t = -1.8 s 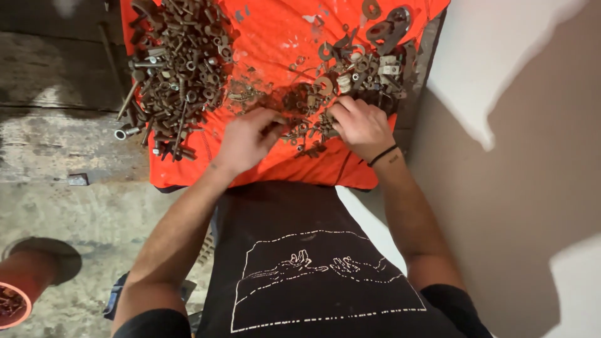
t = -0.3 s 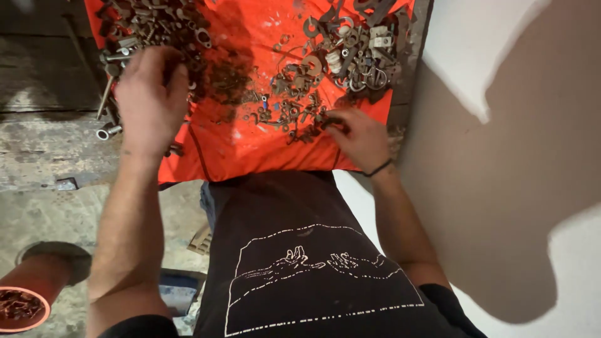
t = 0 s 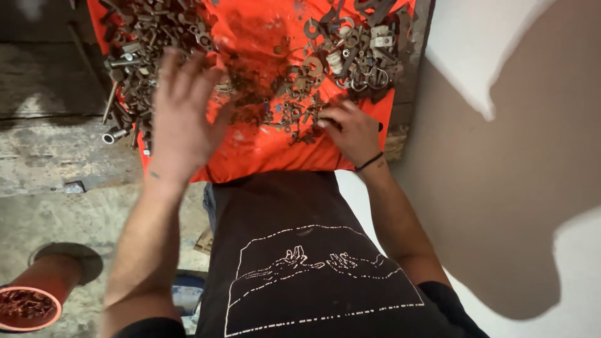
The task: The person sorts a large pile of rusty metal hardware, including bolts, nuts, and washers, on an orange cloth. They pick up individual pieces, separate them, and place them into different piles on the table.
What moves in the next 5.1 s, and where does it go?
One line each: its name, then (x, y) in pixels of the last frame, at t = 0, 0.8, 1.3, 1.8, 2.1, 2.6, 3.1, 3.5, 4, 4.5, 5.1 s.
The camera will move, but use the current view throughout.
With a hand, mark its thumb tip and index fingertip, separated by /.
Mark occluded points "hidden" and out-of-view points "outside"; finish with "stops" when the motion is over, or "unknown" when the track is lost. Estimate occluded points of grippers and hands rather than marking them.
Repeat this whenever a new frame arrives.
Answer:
short rusty bolt: hidden (329, 113) (341, 126) (343, 135) (312, 125) (297, 131) hidden hidden hidden hidden hidden
rusty bolt with wide washer: hidden hidden hidden hidden hidden hidden hidden hidden (326, 24) (318, 113) (307, 119)
left hand: (225, 101)/(212, 69) (291, 163)/(291, 139) (254, 169)/(251, 144) (286, 147)/(285, 121) (307, 139)/(309, 128) (294, 136)/(296, 124) (157, 23)/outside (161, 59)/(150, 29) (210, 96)/(206, 77) (304, 125)/(310, 112) (303, 134)/(306, 124)
right hand: (319, 121)/(322, 113) (324, 111)/(332, 107) (332, 129)/(336, 120) (341, 142)/(339, 131) (317, 138)/(319, 125) (294, 139)/(302, 130) (305, 97)/(307, 92) (318, 51)/(314, 26) (319, 48)/(331, 17) (317, 138)/(321, 89) (307, 141)/(314, 108)

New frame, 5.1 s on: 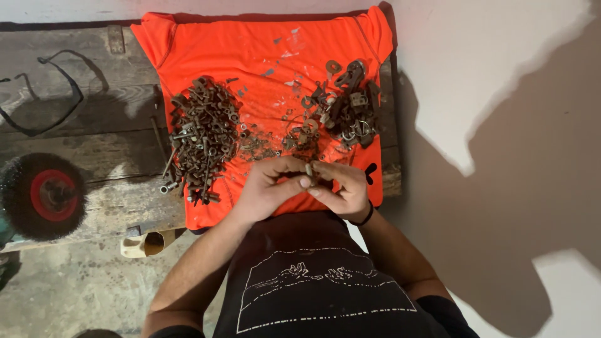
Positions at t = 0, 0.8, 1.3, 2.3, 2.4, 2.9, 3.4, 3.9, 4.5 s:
left hand: (306, 182)/(309, 175) (201, 144)/(189, 143) (252, 161)/(245, 151) (254, 163)/(248, 147) (267, 176)/(263, 159) (281, 198)/(282, 182) (301, 194)/(303, 187) (283, 173)/(302, 183) (283, 175)/(302, 185)
right hand: (312, 188)/(315, 164) (329, 174)/(332, 161) (307, 162)/(310, 154) (307, 164)/(308, 162) (306, 160)/(308, 155) (309, 139)/(306, 133) (310, 155)/(308, 152) (304, 171)/(301, 166) (305, 156)/(308, 152)

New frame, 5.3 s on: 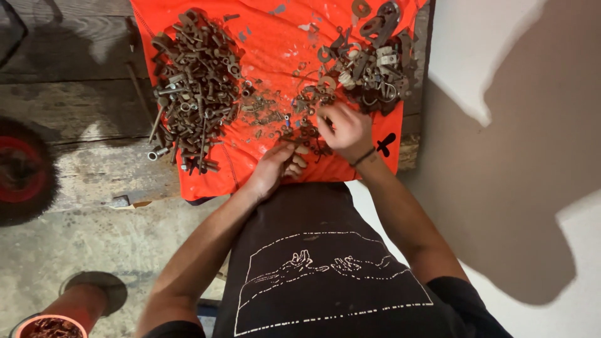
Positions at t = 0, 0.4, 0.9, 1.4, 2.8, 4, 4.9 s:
left hand: (290, 146)/(303, 152) (288, 144)/(301, 151) (293, 152)/(303, 153) (294, 156)/(302, 153) (290, 147)/(301, 154) (202, 69)/(204, 62) (280, 137)/(275, 125)
right hand: (319, 116)/(320, 114) (313, 121)/(316, 116) (324, 118)/(325, 107) (309, 114)/(310, 104) (314, 115)/(319, 109) (327, 107)/(332, 100) (379, 87)/(383, 79)

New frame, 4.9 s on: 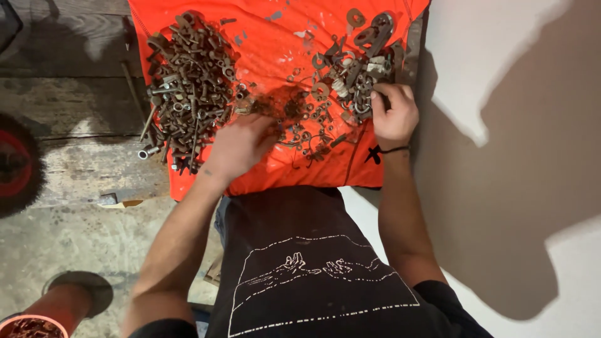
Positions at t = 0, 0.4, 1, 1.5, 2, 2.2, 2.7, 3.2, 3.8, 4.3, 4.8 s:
few small rusty fasteners: hidden hidden hidden hidden hidden hidden (275, 174) (276, 155) (259, 143) hidden hidden
left hand: (276, 137)/(271, 125) (326, 88)/(329, 73) (352, 77)/(354, 65) (313, 97)/(320, 90) (315, 95)/(322, 85) (314, 104)/(318, 86) (279, 158)/(285, 156) (277, 138)/(286, 138) (259, 124)/(265, 130) (197, 63)/(208, 47) (194, 58)/(197, 51)
right hand: (374, 93)/(378, 85) (363, 113)/(366, 106) (369, 122)/(372, 115) (327, 103)/(332, 95) (334, 107)/(338, 101) (334, 106)/(335, 98) (334, 100)/(335, 95) (322, 120)/(324, 112) (292, 136)/(292, 123) (305, 144)/(306, 136) (302, 127)/(306, 119)

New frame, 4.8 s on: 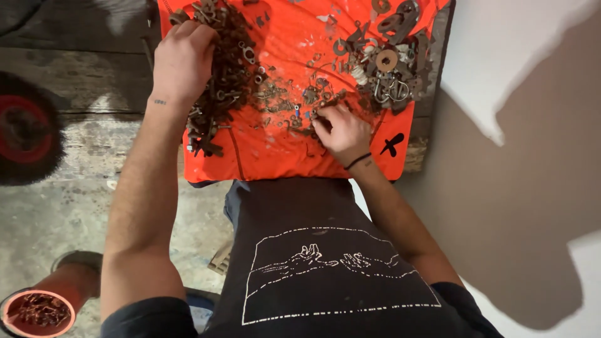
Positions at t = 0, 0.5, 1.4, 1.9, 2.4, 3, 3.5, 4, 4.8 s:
handful of small nuts and screws: hidden hidden (298, 127) (299, 150) (294, 151) (295, 152) (295, 155) (293, 155) hidden
left hand: (207, 44)/(210, 37) (266, 120)/(266, 107) (304, 137)/(305, 128) (292, 128)/(314, 135) (283, 127)/(307, 139) (292, 130)/(310, 143) (294, 134)/(309, 145) (294, 134)/(308, 145) (217, 54)/(215, 52)
right hand: (315, 121)/(319, 113) (410, 74)/(418, 70) (327, 126)/(334, 115) (327, 140)/(326, 133) (345, 118)/(342, 109) (333, 105)/(334, 95) (317, 119)/(317, 107) (322, 110)/(326, 105) (315, 93)/(318, 88)

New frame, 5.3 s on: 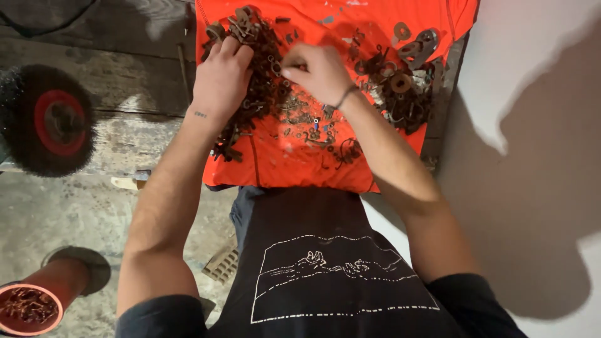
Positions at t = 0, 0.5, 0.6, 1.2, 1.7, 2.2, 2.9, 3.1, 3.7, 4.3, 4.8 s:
blue ring terminal: (316, 125) (316, 125) (316, 125) hidden hidden (316, 137) (400, 107) (400, 107) (400, 107) hidden hidden
small metal nut: hidden hidden hidden hidden hidden hidden hidden hidden hidden (359, 143) (335, 162)
left hand: (248, 71)/(247, 56) (249, 99)/(247, 86) (264, 118)/(263, 106) (301, 142)/(302, 128) (319, 123)/(319, 115) (309, 141)/(308, 142) (295, 149)/(295, 133) (316, 142)/(313, 126) (317, 140)/(318, 131) (309, 139)/(313, 131) (300, 155)/(307, 145)
right hand: (288, 71)/(287, 64) (320, 98)/(316, 92) (324, 104)/(322, 96) (429, 105)/(434, 96) (343, 130)/(343, 120) (341, 136)/(342, 126) (407, 121)/(412, 109) (355, 139)/(355, 129) (350, 142)/(355, 135) (361, 149)/(364, 139) (334, 164)/(339, 153)

